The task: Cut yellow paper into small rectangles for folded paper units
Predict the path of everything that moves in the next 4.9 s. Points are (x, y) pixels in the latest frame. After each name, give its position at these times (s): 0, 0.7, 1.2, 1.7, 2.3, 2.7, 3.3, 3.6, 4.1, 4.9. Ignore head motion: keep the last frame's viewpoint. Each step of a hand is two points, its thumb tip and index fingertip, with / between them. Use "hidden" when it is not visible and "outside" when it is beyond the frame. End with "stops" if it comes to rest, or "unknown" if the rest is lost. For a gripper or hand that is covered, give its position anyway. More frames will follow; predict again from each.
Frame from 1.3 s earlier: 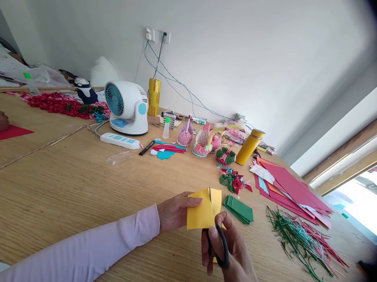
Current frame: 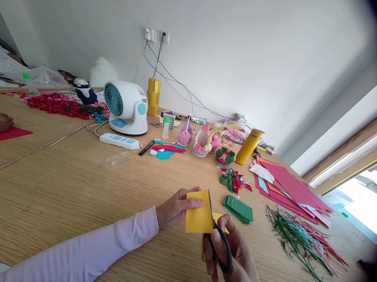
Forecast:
black-handled scissors: (216, 230) (226, 214) (213, 213) (214, 223) (214, 226) (214, 227) (215, 224) (220, 207) (223, 213) (221, 216)
folded yellow paper piece: (199, 212) (199, 214) (196, 210) (197, 208) (197, 213) (197, 214) (197, 214) (197, 230) (202, 213) (205, 206)
left hand: (205, 204)/(202, 207) (204, 207)/(201, 211) (201, 203)/(200, 203) (202, 202)/(198, 202) (203, 207)/(200, 206) (204, 207)/(200, 207) (203, 208)/(200, 208) (207, 224)/(202, 222) (203, 199)/(199, 202) (202, 196)/(201, 201)
right hand: (212, 231)/(218, 236) (218, 214)/(226, 211) (205, 215)/(214, 205) (212, 225)/(209, 226) (209, 227)/(207, 228) (208, 228)/(204, 229) (211, 223)/(210, 225) (207, 214)/(216, 200) (212, 217)/(219, 207) (210, 219)/(217, 212)

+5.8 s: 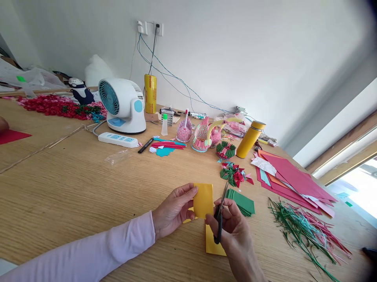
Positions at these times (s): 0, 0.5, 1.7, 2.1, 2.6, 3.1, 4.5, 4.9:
black-handled scissors: (220, 211) (214, 222) (215, 231) (214, 231) (220, 224) (218, 205) (220, 205) (209, 205)
folded yellow paper piece: (203, 201) (197, 198) (198, 200) (198, 200) (198, 202) (202, 207) (189, 190) (159, 206)
left hand: (200, 190)/(202, 192) (197, 186)/(202, 188) (199, 188)/(203, 192) (198, 189)/(203, 192) (200, 190)/(205, 193) (201, 194)/(205, 192) (192, 181)/(195, 177) (171, 193)/(171, 190)
right hand: (205, 216)/(215, 206) (215, 228)/(206, 223) (217, 239)/(210, 237) (215, 239)/(210, 239) (213, 230)/(213, 218) (202, 214)/(213, 197) (206, 208)/(214, 198) (203, 212)/(205, 201)

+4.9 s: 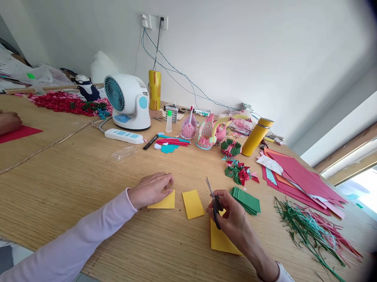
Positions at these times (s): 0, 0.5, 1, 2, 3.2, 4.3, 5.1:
black-handled scissors: (214, 202) (214, 202) (224, 197) (217, 202) (205, 210) (219, 196) (233, 191)
folded yellow paper piece: (165, 201) (155, 193) (155, 193) (155, 193) (162, 200) (191, 206) (205, 190)
yellow paper rectangle: (193, 204) (194, 201) (204, 199) (162, 185) (162, 243) stops
left hand: (176, 189)/(176, 186) (192, 203)/(189, 194) (204, 193)/(198, 191) (159, 186)/(153, 184) (158, 207)/(166, 190) (176, 202)/(184, 210) (211, 192)/(211, 185)
right hand: (208, 208)/(211, 198) (209, 208)/(211, 198) (213, 202)/(219, 191) (206, 207)/(211, 196) (200, 219)/(200, 208) (205, 200)/(213, 193) (220, 195)/(227, 188)

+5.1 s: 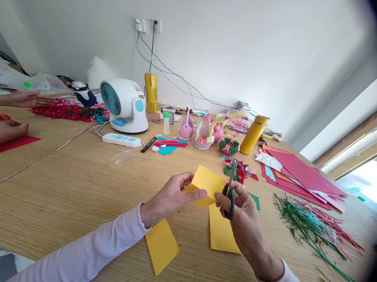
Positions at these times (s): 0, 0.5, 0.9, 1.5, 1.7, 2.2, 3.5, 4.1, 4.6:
black-handled scissors: (229, 190) (229, 202) (226, 230) (223, 228) (222, 228) (219, 229) (213, 230) (212, 230) (208, 229)
folded yellow paper piece: (202, 190) (193, 189) (194, 189) (193, 193) (193, 193) (192, 194) (192, 201) (192, 202) (190, 205)
small yellow paper rectangle: (212, 181) (206, 177) (208, 179) (209, 187) (209, 187) (209, 189) (207, 196) stops
left hand: (207, 192)/(208, 185) (199, 180)/(196, 177) (199, 184)/(203, 180) (201, 189)/(205, 185) (201, 189)/(205, 185) (200, 191)/(205, 185) (202, 198)/(202, 197) (199, 188)/(205, 198) (201, 192)/(202, 206)
right hand: (216, 194)/(223, 187) (219, 204)/(220, 198) (219, 246)/(214, 229) (217, 240)/(212, 236) (216, 238)/(211, 235) (210, 244)/(207, 235) (205, 239)/(217, 229) (206, 235)/(218, 231) (202, 232)/(216, 232)

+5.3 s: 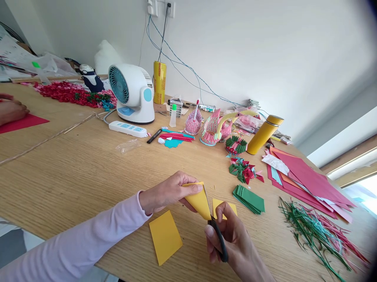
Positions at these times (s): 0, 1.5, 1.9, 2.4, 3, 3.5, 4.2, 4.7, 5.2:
black-handled scissors: (214, 223) (229, 217) (227, 214) (226, 216) (224, 199) (237, 192) (247, 220) (241, 208) (232, 185)
folded yellow paper piece: (199, 201) (164, 231) stops
small yellow paper rectangle: hidden (196, 203) (196, 203) (198, 195) (208, 201) (214, 199) (210, 197) (209, 190) (212, 203)
left hand: (211, 190)/(203, 203) (183, 205)/(175, 208) (196, 212)/(197, 191) (192, 199)/(196, 195) (211, 193)/(204, 196) (217, 197)/(210, 199) (216, 195)/(213, 203) (214, 190)/(216, 195) (220, 205)/(218, 207)
right hand: (205, 225)/(219, 225) (219, 223)/(232, 217) (217, 221)/(228, 216) (217, 219)/(228, 217) (213, 203)/(224, 187) (227, 195)/(234, 183) (241, 233)/(233, 213) (229, 218)/(228, 206) (222, 188)/(225, 180)

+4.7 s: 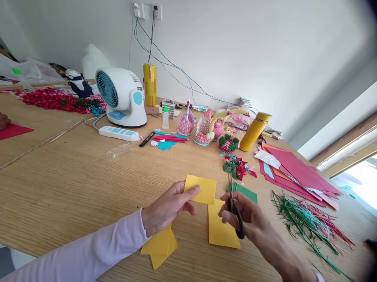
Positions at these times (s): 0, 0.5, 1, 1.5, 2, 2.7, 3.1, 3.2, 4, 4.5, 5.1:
black-handled scissors: (232, 205) (222, 183) (218, 209) (216, 211) (215, 212) (213, 212) stops
small yellow paper rectangle: (200, 190) (203, 203) (190, 177) (191, 179) (192, 181) (193, 184) (192, 185) (192, 185) (193, 186) (193, 187) (195, 192)
left hand: (205, 190)/(208, 194) (211, 204)/(211, 206) (198, 176)/(195, 183) (199, 179)/(196, 186) (201, 181)/(197, 189) (200, 183)/(195, 193) (200, 184)/(194, 195) (199, 184)/(193, 194) (201, 186)/(195, 194) (200, 187)/(197, 195) (203, 192)/(198, 201)
right hand: (221, 215)/(221, 204) (212, 187)/(216, 179) (209, 215)/(207, 207) (207, 216)/(206, 215) (206, 217)/(206, 215) (203, 217)/(203, 215) (202, 216)/(202, 214) (201, 217)/(202, 214) (201, 214)/(201, 213) stops

